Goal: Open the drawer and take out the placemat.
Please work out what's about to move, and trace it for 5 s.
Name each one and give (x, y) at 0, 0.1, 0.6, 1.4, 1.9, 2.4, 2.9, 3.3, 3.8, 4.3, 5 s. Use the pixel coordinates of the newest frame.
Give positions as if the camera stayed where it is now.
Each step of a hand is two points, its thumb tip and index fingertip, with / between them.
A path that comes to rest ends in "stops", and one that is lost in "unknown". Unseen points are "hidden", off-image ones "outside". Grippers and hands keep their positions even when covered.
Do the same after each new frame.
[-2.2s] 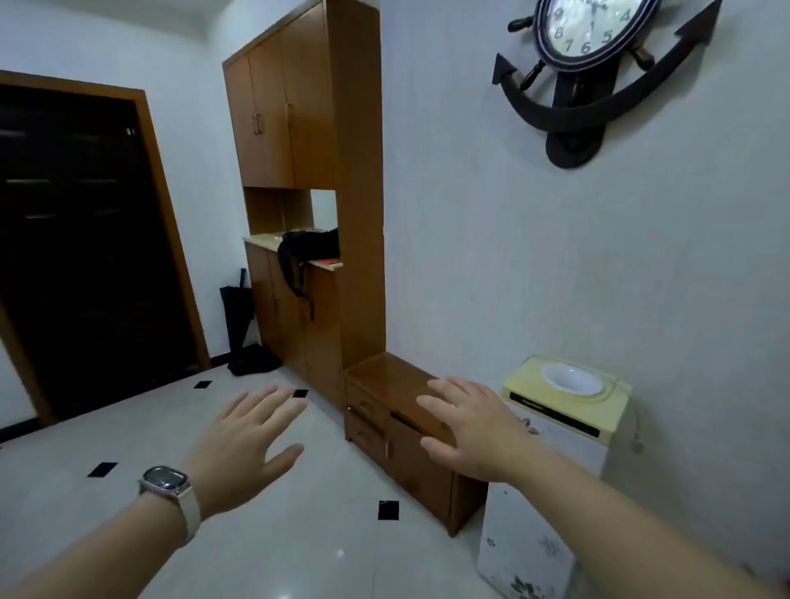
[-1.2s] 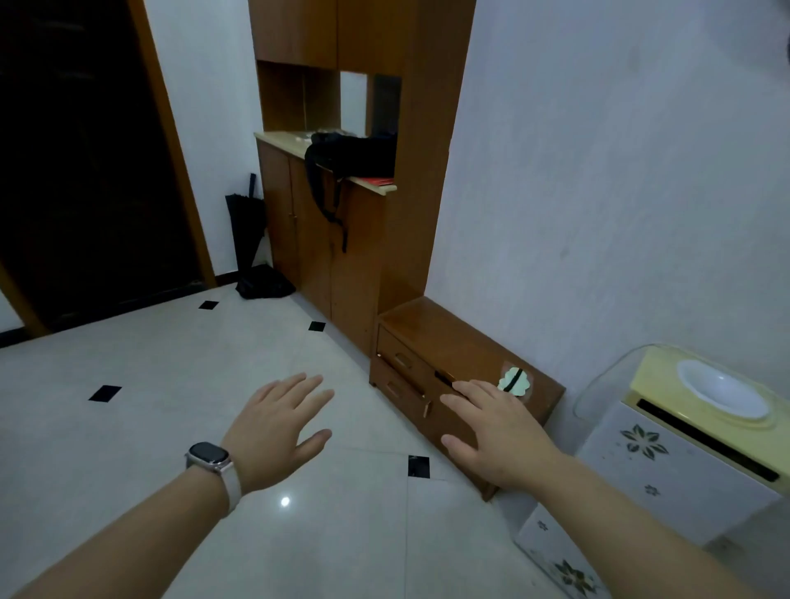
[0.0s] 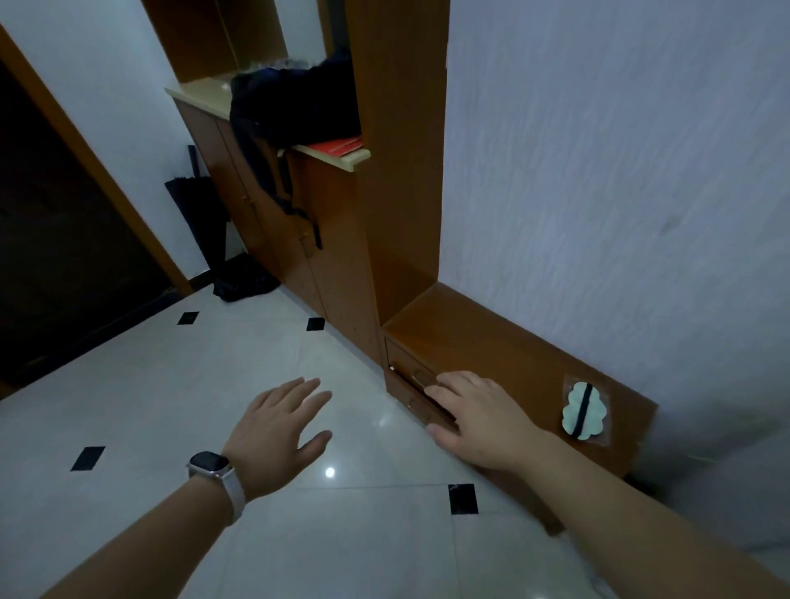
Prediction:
wooden drawer: (410, 368) (410, 368) (410, 368) (410, 368) (410, 368) (427, 380) (420, 390) (412, 398) (406, 405) (400, 403) (397, 407)
left hand: (327, 434)/(324, 398) (327, 416)/(326, 385) (292, 326)/(302, 325) (377, 346)/(387, 336) (406, 352)/(416, 335) (407, 354)/(416, 340) (405, 358)/(415, 340) (401, 365)/(412, 341) (401, 364)/(412, 341) (402, 363)/(413, 341) (394, 371)/(405, 348)
right hand: (428, 422)/(423, 383) (422, 407)/(419, 371) (356, 343)/(371, 326) (393, 372)/(404, 363) (406, 385)/(415, 376) (407, 386)/(414, 377) (394, 397)/(401, 390) (379, 413)/(387, 406) (372, 423)/(381, 414) (364, 423)/(375, 414) (401, 391)/(408, 387)

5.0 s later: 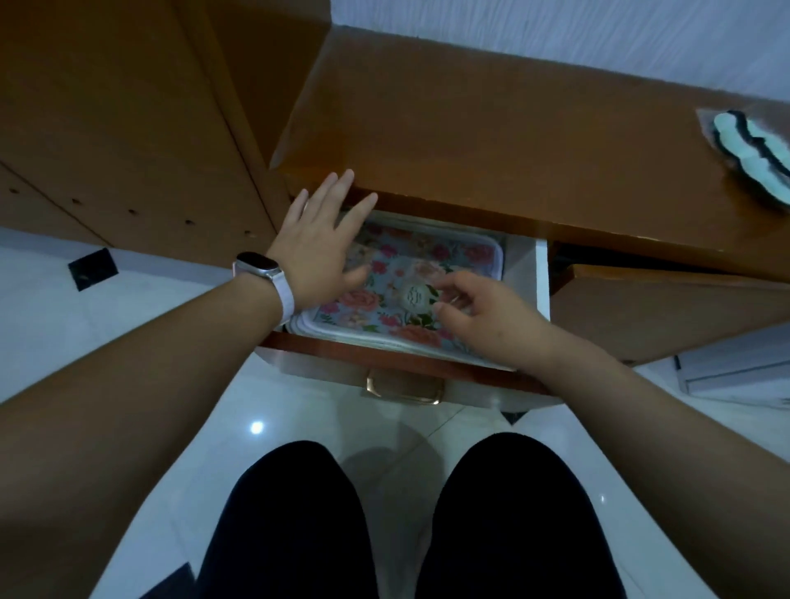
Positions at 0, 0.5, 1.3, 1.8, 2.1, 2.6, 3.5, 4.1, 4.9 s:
blue placemat with pink flowers: (410, 294) (410, 294) (412, 292) (413, 298) (414, 291) (415, 283) (401, 266) (383, 295) (420, 325)
stack of white leafy placemats: hidden hidden hidden hidden hidden (409, 336) (408, 313) (439, 361) (334, 240)
left hand: (368, 266)/(371, 192) (388, 311)/(386, 270) (367, 306)/(336, 290) (364, 305)/(332, 294) (343, 299)/(329, 292) (326, 273)/(291, 272) (331, 270)/(307, 238) (285, 309)/(278, 258) (361, 290)/(335, 291)
right hand: (434, 301)/(432, 282) (499, 318)/(494, 309) (461, 336)/(490, 334) (446, 331)/(489, 337) (458, 324)/(480, 317) (484, 345)/(484, 325) (487, 317)/(515, 299) (467, 320)/(460, 336) (504, 354)/(522, 322)

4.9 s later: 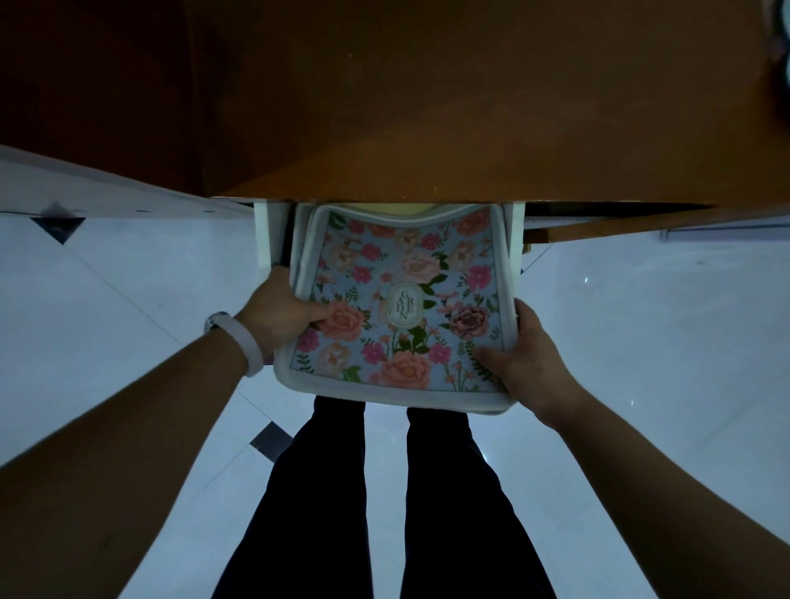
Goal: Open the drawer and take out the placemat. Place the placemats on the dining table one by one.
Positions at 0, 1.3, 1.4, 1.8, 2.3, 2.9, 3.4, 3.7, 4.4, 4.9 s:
blue placemat with pink flowers: (404, 305) outside hidden hidden outside outside outside outside outside outside
stack of white leafy placemats: (304, 253) outside hidden hidden hidden outside outside outside outside outside
left hand: (343, 303)/(319, 286) (442, 587)/(359, 350) unknown
right hand: (474, 351)/(492, 308) outside outside unknown

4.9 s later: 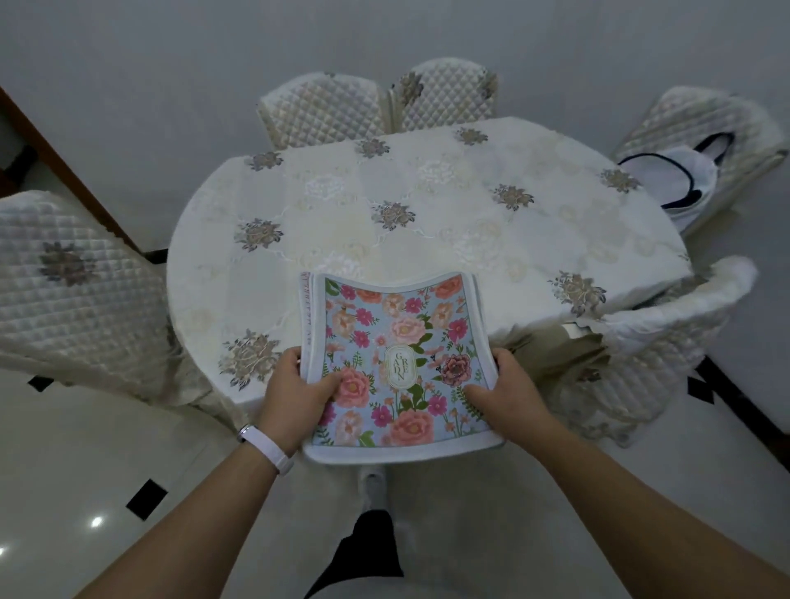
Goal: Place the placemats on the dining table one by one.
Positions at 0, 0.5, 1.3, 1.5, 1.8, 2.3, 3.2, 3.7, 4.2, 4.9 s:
blue placemat with pink flowers: (397, 367) (397, 262) (405, 262) (406, 265) (406, 265) (408, 265) (452, 258) (549, 278) (789, 400) outside
stack of white leafy placemats: (306, 309) (336, 226) (339, 242) (340, 244) (390, 272) stops
left hand: (344, 372)/(323, 359) (358, 259)/(341, 249) (363, 265)/(348, 260) (365, 268)/(347, 268) (364, 272)/(342, 261) (359, 261)/(352, 257) (409, 256)/(406, 249) (494, 269)/(492, 259) (703, 365)/(697, 351) outside
right hand: (463, 386)/(477, 360) (447, 279)/(461, 267) (448, 279)/(461, 273) (448, 283)/(462, 277) (455, 278)/(467, 270) (458, 271)/(465, 269) (506, 272)/(512, 275) (620, 307)/(625, 305) outside outside

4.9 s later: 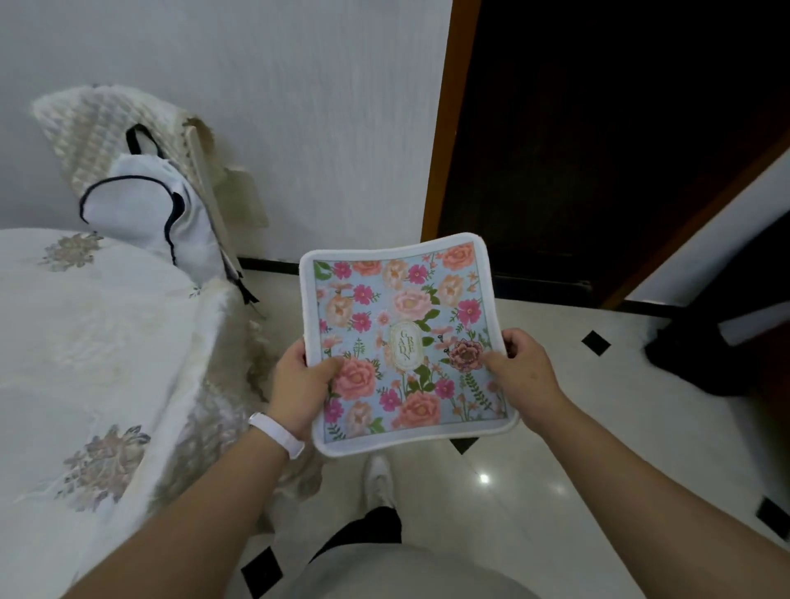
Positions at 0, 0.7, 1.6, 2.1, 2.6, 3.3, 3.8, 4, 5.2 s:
blue placemat with pink flowers: (405, 345) (381, 193) (309, 114) (233, 137) (113, 143) (28, 210) outside outside outside
left hand: (342, 358)/(337, 345) (333, 210)/(331, 201) (279, 135)/(265, 135) (204, 170)/(193, 172) (84, 181)/(73, 182) (8, 258)/(2, 261) (7, 282)/outside (26, 291)/(14, 301) (50, 291)/(38, 311)
right hand: (487, 351)/(488, 349) (447, 210)/(447, 207) (353, 126)/(350, 120) (273, 132)/(270, 129) (163, 133)/(158, 130) (60, 185)/(56, 185) outside outside outside

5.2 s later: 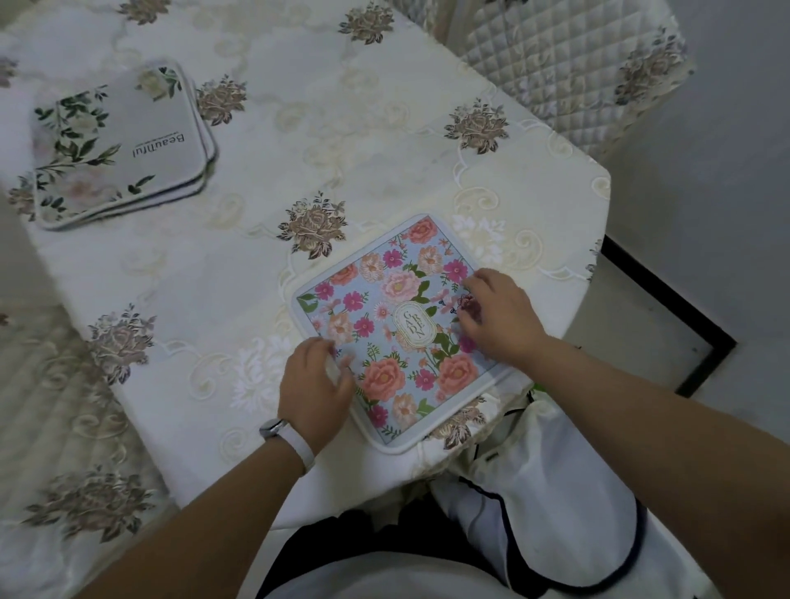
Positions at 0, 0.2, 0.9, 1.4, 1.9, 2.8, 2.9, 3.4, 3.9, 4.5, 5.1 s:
left hand: (349, 366)/(332, 345) (381, 356)/(368, 324) (359, 288)/(341, 252) (349, 307)/(324, 275) (416, 387)/(388, 331) (405, 384)/(371, 329) (389, 386)/(357, 333) (269, 422)/(265, 379) (104, 475)/(108, 423) outside outside
right hand: (463, 313)/(467, 287) (421, 334)/(419, 299) (368, 274)/(368, 235) (430, 289)/(444, 251) (444, 341)/(465, 301) (475, 341)/(486, 299) (484, 343)/(497, 303) (422, 365)/(433, 331) (203, 426)/(213, 369) outside outside

